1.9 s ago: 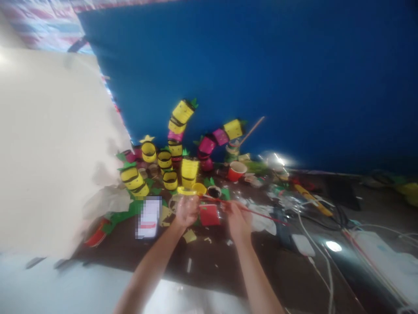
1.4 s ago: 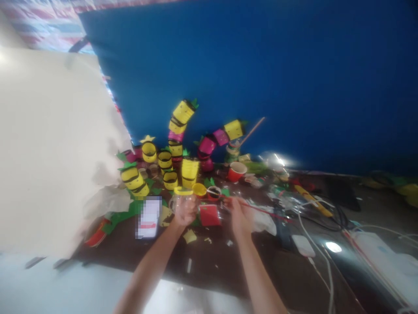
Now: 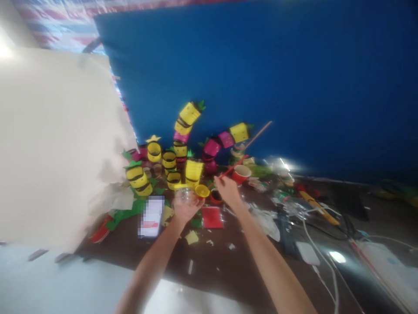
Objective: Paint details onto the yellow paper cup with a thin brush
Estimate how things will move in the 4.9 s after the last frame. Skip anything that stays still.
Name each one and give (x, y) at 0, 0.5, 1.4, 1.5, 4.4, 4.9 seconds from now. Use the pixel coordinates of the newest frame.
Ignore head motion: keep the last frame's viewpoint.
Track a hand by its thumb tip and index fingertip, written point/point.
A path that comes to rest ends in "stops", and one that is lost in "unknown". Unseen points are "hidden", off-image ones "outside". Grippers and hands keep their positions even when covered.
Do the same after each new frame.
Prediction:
clear cup partly painted yellow: (185, 194) (196, 194) (201, 195) stops
long thin red paintbrush: (230, 169) (256, 206) (260, 220) (260, 222) (261, 235) (264, 234)
left hand: (180, 189)/(188, 194) (184, 189)/(199, 192) (192, 198)/(195, 192) (193, 199)/(196, 192) (197, 191)/(197, 184) (197, 189)/(197, 183)
right hand: (214, 176)/(215, 184) (246, 200)/(243, 201) (238, 209)/(234, 207) (235, 210)/(231, 208) (232, 216)/(227, 215) (235, 216)/(231, 214)

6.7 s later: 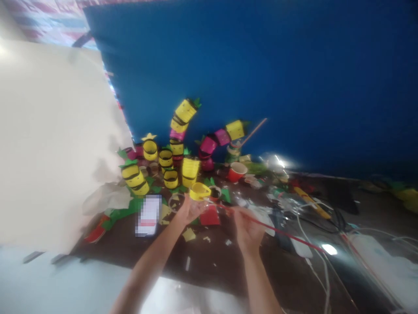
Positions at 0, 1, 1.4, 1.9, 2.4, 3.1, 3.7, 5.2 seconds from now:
long thin red paintbrush: (265, 225) (269, 225) (271, 225) (272, 226) (272, 226) (283, 235) (257, 240) (261, 222)
left hand: (186, 189)/(204, 191) (184, 188)/(202, 189) (184, 188)/(201, 190) (183, 188)/(201, 192) (183, 188)/(201, 191) (186, 191)/(200, 188) (205, 200)/(196, 190) (187, 188)/(201, 191)
right hand: (237, 210)/(232, 209) (243, 210)/(238, 209) (245, 211)/(239, 209) (244, 212)/(238, 211) (245, 211)/(240, 209) (255, 214)/(250, 209) (227, 215)/(220, 213) (248, 208)/(243, 209)

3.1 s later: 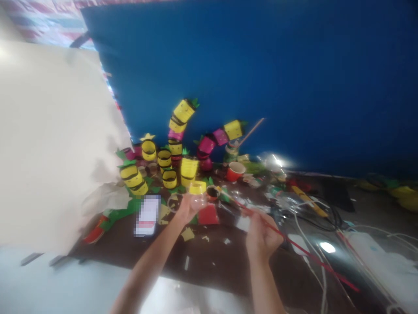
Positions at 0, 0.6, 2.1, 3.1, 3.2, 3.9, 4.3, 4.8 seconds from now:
long thin red paintbrush: (281, 234) (255, 239) (260, 221) (259, 222) stops
left hand: (185, 191)/(199, 188) (204, 200)/(195, 190) (186, 189)/(200, 191) (191, 191)/(198, 191) (191, 191)/(198, 191) (191, 192)/(197, 194) stops
right hand: (254, 213)/(248, 208) (226, 215)/(219, 213) (247, 207)/(242, 209) (230, 207)/(227, 209) stops

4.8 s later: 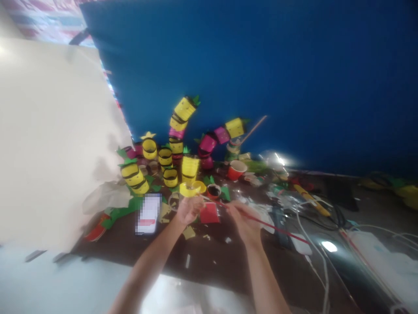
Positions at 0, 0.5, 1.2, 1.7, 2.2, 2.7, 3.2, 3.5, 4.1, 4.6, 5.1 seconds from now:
clear cup partly painted yellow: (190, 193) (189, 193) (188, 194) (188, 197) (185, 200) (187, 197) stops
long thin red paintbrush: (257, 220) (255, 210) (252, 212) (243, 202) (242, 200) (245, 208) (248, 211) (249, 213) (249, 210) (247, 214) (246, 209)
left hand: (193, 193)/(195, 195) (195, 195)/(195, 199) (196, 197)/(196, 200) (198, 200)/(196, 206) (187, 193)/(194, 197) (197, 198)/(196, 206) (197, 199)/(196, 205) (196, 199)/(195, 205) (197, 199)/(196, 206) (195, 201)/(195, 204) (196, 201)/(193, 208)
right hand: (230, 206)/(227, 208) (237, 201)/(231, 204) (236, 205)/(231, 206) (227, 199)/(225, 201) (229, 195)/(227, 197) (227, 204)/(224, 206) (227, 203)/(223, 204) (229, 206)/(226, 207) (227, 202)/(224, 202) (224, 207)/(221, 208) (227, 203)/(225, 203)

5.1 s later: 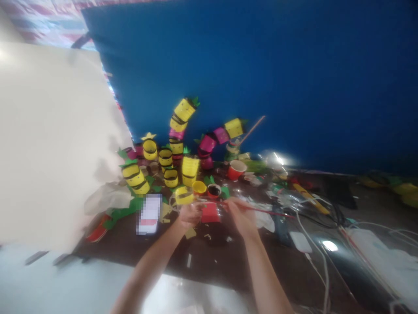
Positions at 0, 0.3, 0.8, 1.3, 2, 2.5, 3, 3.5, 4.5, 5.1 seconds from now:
clear cup partly painted yellow: (185, 196) (182, 198) (182, 199) (182, 200) (182, 199) (183, 198) (183, 198) (194, 192) (197, 192) (200, 194)
long thin red paintbrush: (246, 208) (242, 206) (240, 202) (239, 200) (241, 205) (243, 207) (243, 205) (242, 211) (252, 228) (249, 215)
left hand: (197, 200)/(193, 207) (196, 199)/(192, 210) (197, 202)/(192, 209) (196, 199)/(195, 207) (196, 200)/(194, 209) (195, 200)/(195, 206) (195, 198)/(196, 207) (187, 191)/(200, 194) (199, 199)/(195, 191) (204, 202)/(200, 192)
right hand: (227, 202)/(225, 202) (227, 203)/(225, 204) (226, 200)/(225, 201) (225, 197)/(224, 199) (225, 202)/(223, 203) (224, 202)/(221, 203) (224, 201)/(222, 201) (236, 203)/(233, 199) (230, 207)/(227, 206) (235, 206)/(233, 205)

